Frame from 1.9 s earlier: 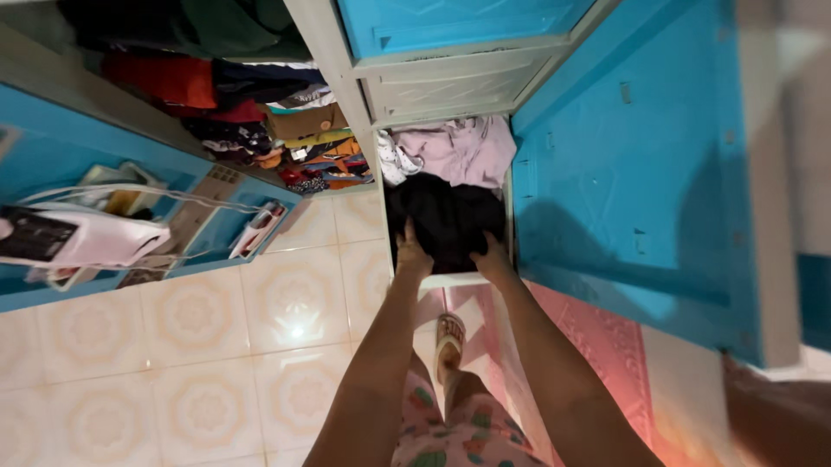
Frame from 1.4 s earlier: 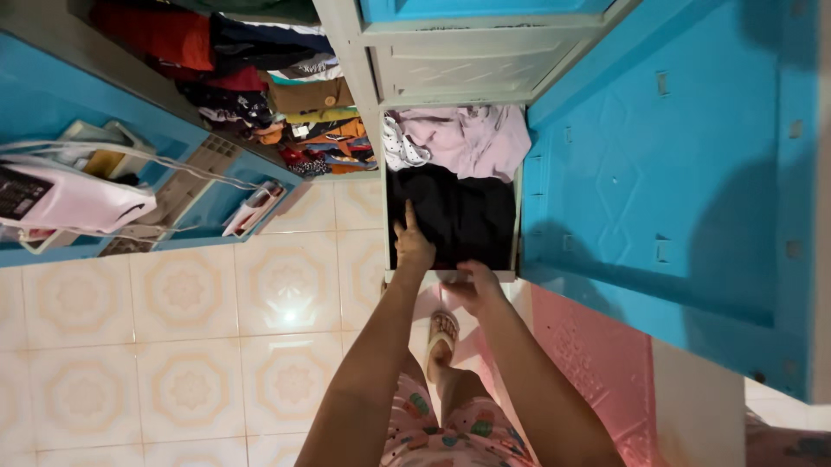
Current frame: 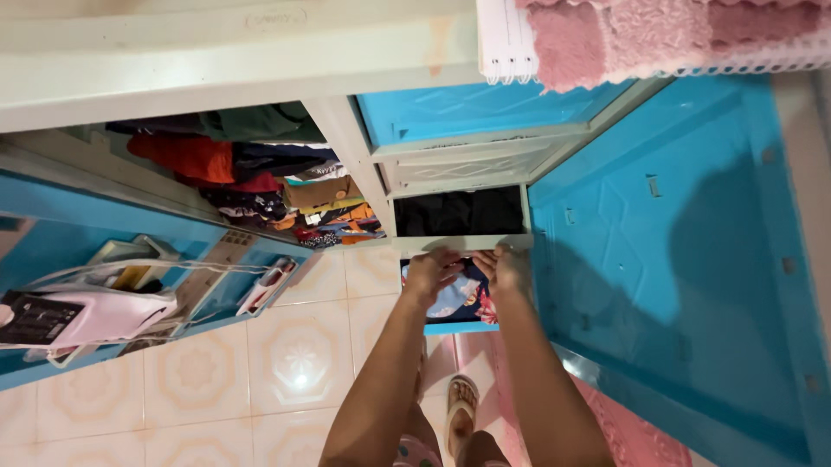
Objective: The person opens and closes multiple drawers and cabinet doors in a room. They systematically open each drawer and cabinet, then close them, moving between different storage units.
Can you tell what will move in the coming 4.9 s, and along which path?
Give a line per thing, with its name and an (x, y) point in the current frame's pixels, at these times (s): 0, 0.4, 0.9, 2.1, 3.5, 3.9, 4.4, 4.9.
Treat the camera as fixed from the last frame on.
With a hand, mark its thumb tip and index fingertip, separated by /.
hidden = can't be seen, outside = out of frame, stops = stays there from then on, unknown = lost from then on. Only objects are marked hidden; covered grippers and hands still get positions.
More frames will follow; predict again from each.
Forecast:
gray plastic drawer: (462, 231) (463, 236) (463, 200) (465, 240) (458, 197) stops
left hand: (441, 251)/(451, 253) (405, 245)/(394, 251) (434, 216)/(437, 211) (428, 259)/(412, 243) (422, 285)/(409, 257) (424, 279)/(423, 261) (437, 340)/(435, 321) (433, 309)/(433, 295)
right hand: (500, 247)/(497, 247) (495, 245)/(507, 243) (481, 214)/(492, 198) (458, 248)/(445, 247) (443, 216)/(444, 211) (453, 249)/(450, 238) (464, 321)/(460, 320) (461, 301)/(474, 293)

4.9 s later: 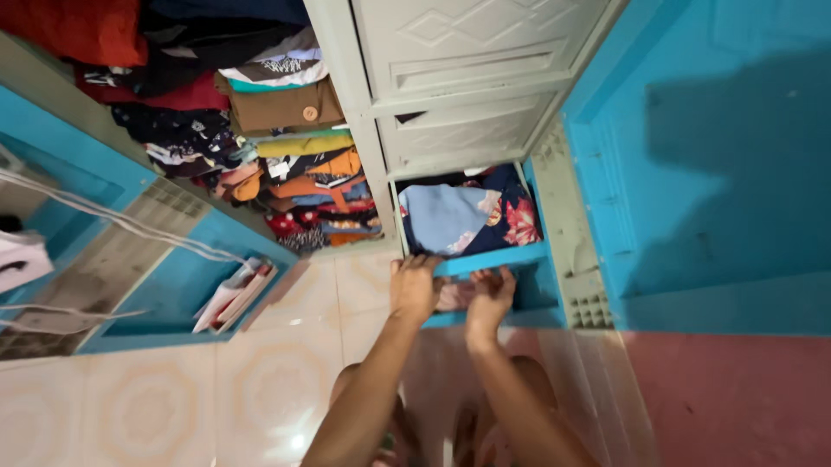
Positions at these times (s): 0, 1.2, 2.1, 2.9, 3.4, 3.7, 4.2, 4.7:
blue drawer with floral clothes: (469, 231) (449, 199) (445, 190) stops
blue drawer with pink clothes: (457, 301) (457, 301) (443, 269) (438, 228) (437, 219) stops
left hand: (443, 282)/(442, 263) (443, 241)/(434, 217) (435, 286)/(434, 271) (420, 225)/(409, 214) (430, 234)/(422, 225) (494, 247)/(493, 232) outside/(769, 220) (778, 342)/(661, 209)
right hand: (481, 277)/(497, 265) (456, 203)/(463, 194) (454, 273)/(458, 273) (455, 219)/(469, 198) (446, 226)/(443, 220) (498, 254)/(499, 231) (743, 371)/(754, 350) (655, 389)/(660, 305)

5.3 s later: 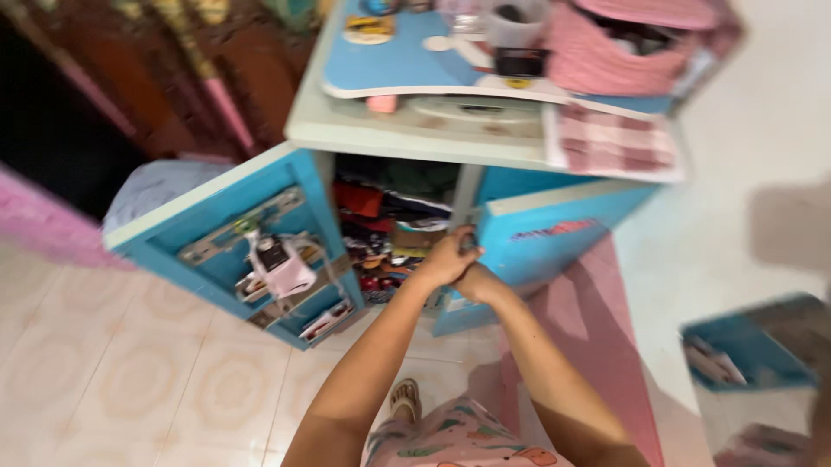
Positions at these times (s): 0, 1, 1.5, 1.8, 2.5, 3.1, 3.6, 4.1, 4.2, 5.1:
blue cabinet door with red logo: (539, 246) (492, 277) (557, 255) (559, 255) (549, 227) (523, 220) hidden hidden hidden hidden
blue cabinet door with white sticker and inner racks: (253, 253) (289, 275) (367, 249) (369, 235) (371, 231) (414, 217) (414, 217) hidden hidden hidden
left hand: (481, 250)/(473, 228) (148, 287)/(154, 294) (421, 248)/(354, 239) (458, 195)/(392, 217) (453, 172)/(406, 197) (338, 238)/(332, 232) outside/(14, 354) outside outside outside
right hand: (447, 280)/(448, 270) (179, 306)/(158, 270) (461, 237)/(458, 211) (515, 233)/(511, 210) (479, 230)/(498, 182) (335, 276)/(324, 245) (17, 383)/(5, 372) outside outside outside

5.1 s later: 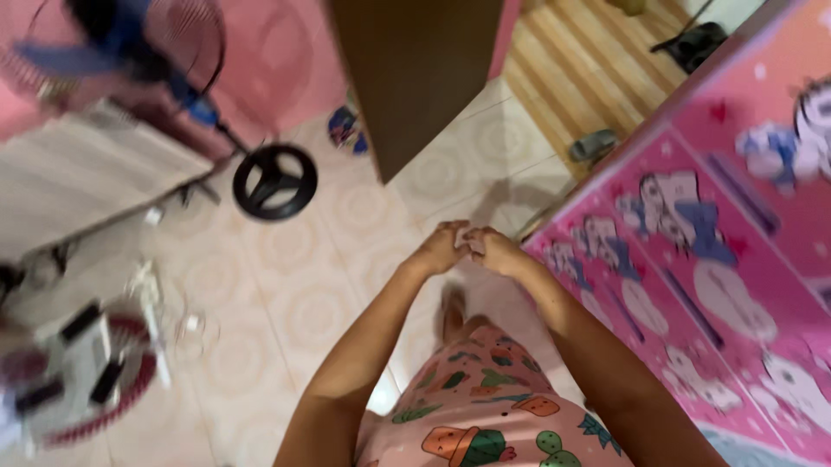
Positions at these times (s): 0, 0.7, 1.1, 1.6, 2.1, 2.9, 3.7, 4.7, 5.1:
straw broom with green handle: hidden outside outside outside outside outside outside outside (574, 7)
left hand: (468, 249)/(468, 222) (527, 4)/outside outside outside outside outside outside outside outside/(545, 15)
right hand: (473, 257)/(465, 236) (528, 17)/(523, 8) outside outside outside outside outside outside outside

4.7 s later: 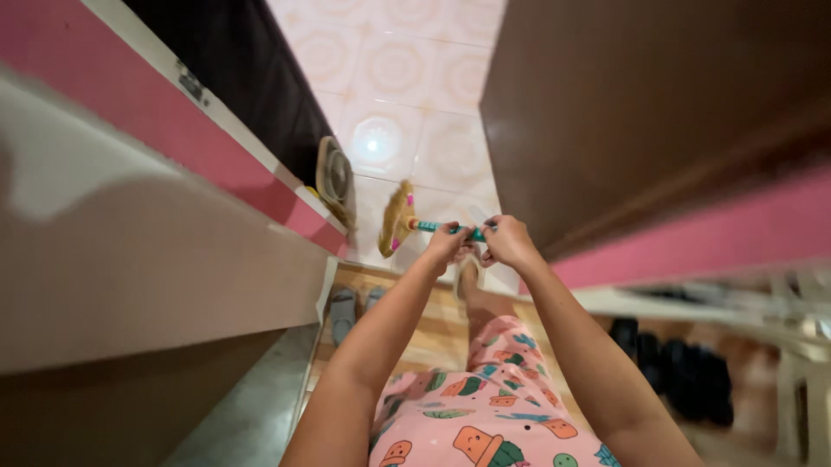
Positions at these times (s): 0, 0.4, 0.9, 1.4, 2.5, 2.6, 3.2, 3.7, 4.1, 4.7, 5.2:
straw broom with green handle: (418, 224) (417, 93) outside outside outside outside outside outside outside outside outside
left hand: (471, 225)/(462, 225) (452, 98)/(449, 108) outside outside outside outside outside outside outside outside outside
right hand: (484, 226)/(484, 228) (457, 88)/(450, 99) outside outside outside outside outside outside outside outside outside

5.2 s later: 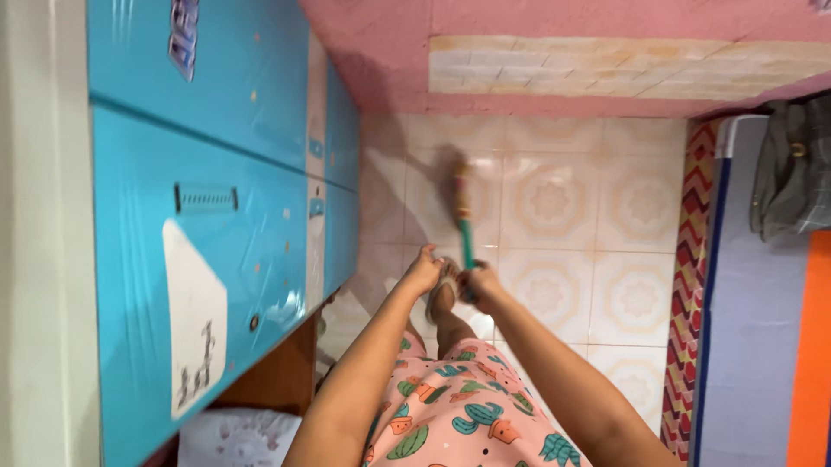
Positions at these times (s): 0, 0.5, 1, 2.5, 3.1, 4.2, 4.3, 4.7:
straw broom with green handle: (464, 218) (421, 128) (547, 190) (570, 423) (697, 187) (803, 210) (783, 268) (790, 242)
left hand: (441, 259)/(434, 246) (433, 161)/(422, 155) (496, 182)/(495, 176) (573, 350)/(562, 335) (674, 213)/(651, 215) (784, 151)/(777, 154) (776, 179)/(769, 181) (733, 274)/(718, 255)
right hand: (465, 274)/(472, 261) (432, 156)/(431, 159) (523, 209)/(521, 210) (536, 406)/(536, 408) (663, 211)/(656, 208) (784, 231)/(772, 231) (761, 279)/(753, 281) (725, 264)/(727, 262)

